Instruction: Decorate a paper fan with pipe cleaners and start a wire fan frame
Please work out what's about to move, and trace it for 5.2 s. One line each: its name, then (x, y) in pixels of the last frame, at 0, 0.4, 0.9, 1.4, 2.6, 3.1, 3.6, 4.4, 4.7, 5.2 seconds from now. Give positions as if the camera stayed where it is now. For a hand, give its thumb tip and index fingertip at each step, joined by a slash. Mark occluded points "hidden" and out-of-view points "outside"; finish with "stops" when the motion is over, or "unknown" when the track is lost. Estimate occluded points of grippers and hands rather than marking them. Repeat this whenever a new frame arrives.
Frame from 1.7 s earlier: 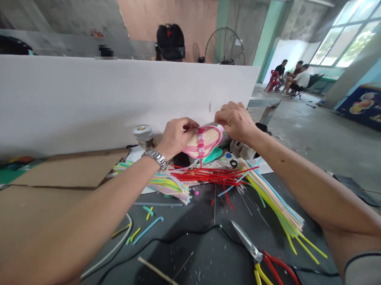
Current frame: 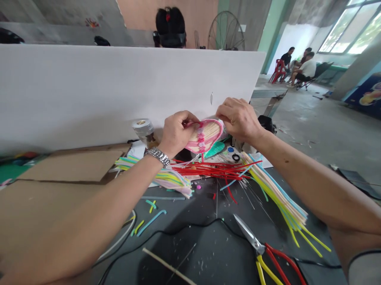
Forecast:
pink and cream pipe-cleaner fan: (202, 136) (202, 137) (202, 137) (199, 136) (197, 134) (166, 196) outside outside outside outside
long thin metal wire: (225, 115) (223, 113) (223, 112) (225, 112) (237, 111) (230, 168) (217, 261) outside outside outside
left hand: (196, 125)/(198, 126) (193, 125)/(198, 127) (193, 124)/(197, 125) (191, 124)/(193, 127) (188, 125)/(190, 123) unknown
right hand: (221, 116)/(217, 121) (222, 115)/(215, 119) (221, 116)/(215, 119) (222, 115)/(218, 115) (241, 114)/(236, 116) unknown

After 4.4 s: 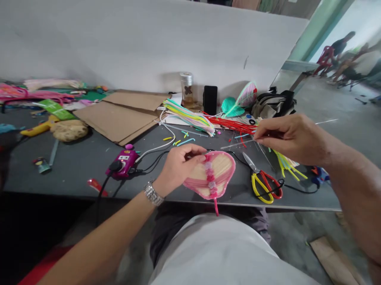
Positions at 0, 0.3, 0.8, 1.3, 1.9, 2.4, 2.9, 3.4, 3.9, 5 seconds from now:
pink and cream pipe-cleaner fan: (211, 175) (214, 179) (215, 182) (209, 186) (208, 186) (207, 186) (206, 187) (206, 187) (206, 187) (201, 186)
long thin metal wire: (262, 139) (254, 147) (251, 154) (242, 160) (238, 162) (237, 163) (237, 163) (236, 163) (234, 164) (233, 166)
left hand: (205, 157)/(206, 154) (207, 166)/(212, 158) (208, 167)/(215, 168) (205, 171)/(209, 172) (200, 172)/(206, 169) (201, 173)/(206, 173) (200, 173)/(205, 173) (199, 173)/(205, 173) (197, 173)/(204, 174) (191, 170)/(194, 174)
right hand: (260, 140)/(259, 145) (249, 150)/(249, 156) (248, 158)/(248, 164) (240, 164)/(242, 167) (234, 165)/(238, 169) (235, 166)/(239, 170) (236, 168)/(238, 171) (235, 166)/(238, 171) (234, 167)/(236, 171) (232, 169)/(231, 171)

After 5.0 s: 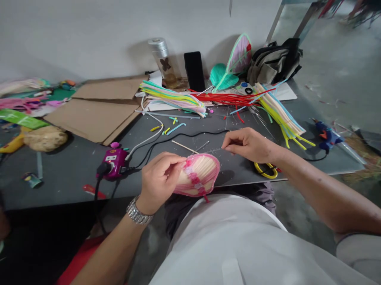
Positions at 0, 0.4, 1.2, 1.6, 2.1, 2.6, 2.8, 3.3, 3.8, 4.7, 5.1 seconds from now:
pink and cream pipe-cleaner fan: (195, 175) (192, 175) (188, 175) (186, 175) (179, 174) (185, 168) (187, 166) (185, 167) stops
long thin metal wire: (227, 147) (222, 151) (220, 171) (213, 176) (209, 175) (220, 163) (218, 167) (215, 167) (217, 169) (213, 174) (211, 174)
left hand: (180, 160)/(185, 164) (176, 162)/(181, 164) (172, 162)/(175, 162) (170, 162)/(173, 162) (159, 160)/(164, 158) (165, 149)/(168, 149) (168, 148)/(170, 149) (167, 150)/(169, 151) stops
right hand: (228, 151)/(227, 153) (219, 155)/(221, 155) (222, 174)/(221, 173) (211, 175)/(213, 174) (207, 172)/(210, 171) (225, 168)/(219, 162) (220, 172)/(215, 165) (218, 173)/(212, 164) (220, 175)/(214, 169) (217, 180)/(210, 178) (215, 187)/(208, 173)

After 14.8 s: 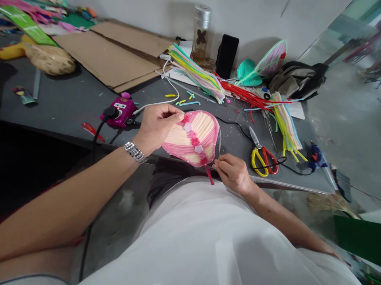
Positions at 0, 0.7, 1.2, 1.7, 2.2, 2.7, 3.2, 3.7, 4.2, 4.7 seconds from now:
pink and cream pipe-cleaner fan: (192, 139) (194, 138) (195, 138) (196, 138) (196, 138) (200, 136) (236, 75) (303, 28) (291, 45) (300, 47)
long thin metal wire: (219, 150) (219, 148) (220, 147) (220, 148) (220, 148) (222, 147) (305, 129) (343, 120) (320, 119) (297, 124)
left hand: (185, 116)/(183, 119) (185, 115)/(186, 117) (187, 116)/(187, 118) (189, 117)/(188, 119) (188, 117)/(188, 120) (188, 116)/(187, 119) (225, 36)/(216, 42) (316, 0)/(313, 4) (303, 23)/(300, 24) (309, 24)/(310, 22)
right hand: (216, 165)/(217, 173) (212, 164)/(214, 172) (213, 162)/(214, 171) (213, 163)/(215, 173) (213, 163)/(215, 173) (215, 163)/(215, 171) (282, 143)/(280, 146) (302, 137)/(303, 137) (292, 135)/(292, 135) (285, 135)/(283, 138)

